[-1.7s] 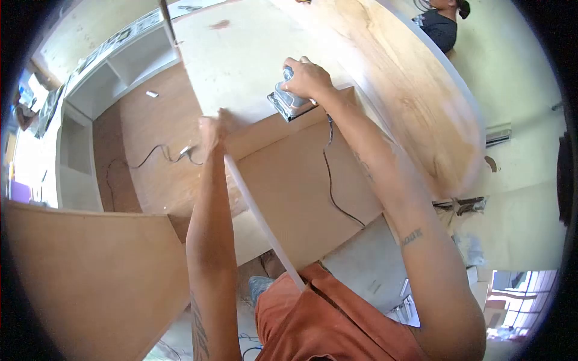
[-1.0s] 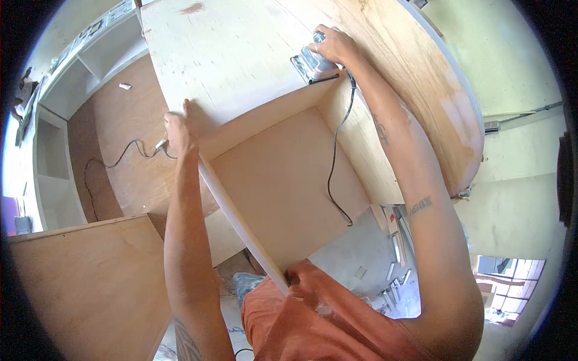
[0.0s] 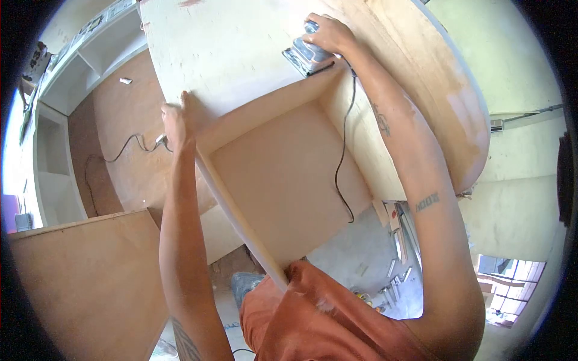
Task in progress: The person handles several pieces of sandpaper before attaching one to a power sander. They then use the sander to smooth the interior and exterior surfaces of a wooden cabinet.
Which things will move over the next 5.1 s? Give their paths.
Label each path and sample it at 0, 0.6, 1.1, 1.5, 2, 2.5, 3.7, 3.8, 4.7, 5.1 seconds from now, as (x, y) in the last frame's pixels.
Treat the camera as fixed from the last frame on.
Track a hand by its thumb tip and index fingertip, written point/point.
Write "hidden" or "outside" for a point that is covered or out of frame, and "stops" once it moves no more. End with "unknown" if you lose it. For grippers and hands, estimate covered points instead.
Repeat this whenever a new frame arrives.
gray corded power sander: (309, 52) (300, 61) (324, 50) (323, 48) (324, 48) (321, 48) (303, 52) (289, 58) (290, 56) (309, 60)
right hand: (304, 38)/(307, 21) (298, 48)/(299, 31) (326, 37)/(327, 23) (323, 35)/(325, 20) (323, 34)/(324, 21) (320, 34)/(324, 22) (300, 37)/(303, 20) (284, 43)/(289, 24) (284, 39)/(297, 23) (303, 45)/(313, 28)

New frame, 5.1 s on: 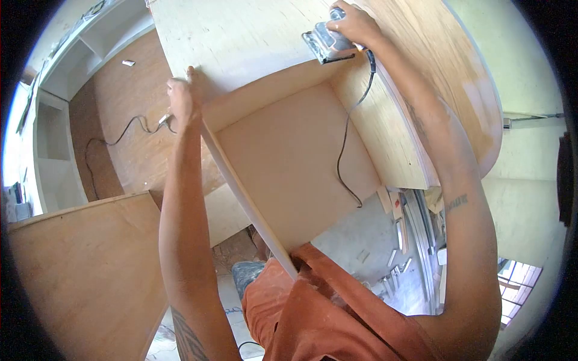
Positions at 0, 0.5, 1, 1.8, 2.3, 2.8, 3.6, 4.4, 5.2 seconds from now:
gray corded power sander: (330, 40) (261, 53) (305, 49) (231, 80) (337, 54) (285, 89) (342, 70) (315, 72) (322, 75)
right hand: (325, 23)/(335, 8) (255, 36)/(256, 13) (301, 34)/(305, 13) (228, 57)/(229, 30) (341, 51)/(354, 37) (298, 97)/(305, 101) (358, 75)/(357, 81) (326, 83)/(332, 88) (335, 82)/(339, 88)

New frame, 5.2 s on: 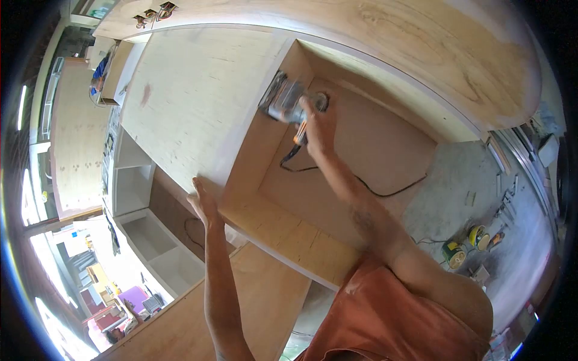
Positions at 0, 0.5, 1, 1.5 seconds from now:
gray corded power sander: (289, 101) (295, 82) (298, 85) (300, 80)
right hand: (304, 99)/(316, 95) (311, 79)/(322, 77) (310, 81)/(322, 77) (313, 76)/(324, 71)

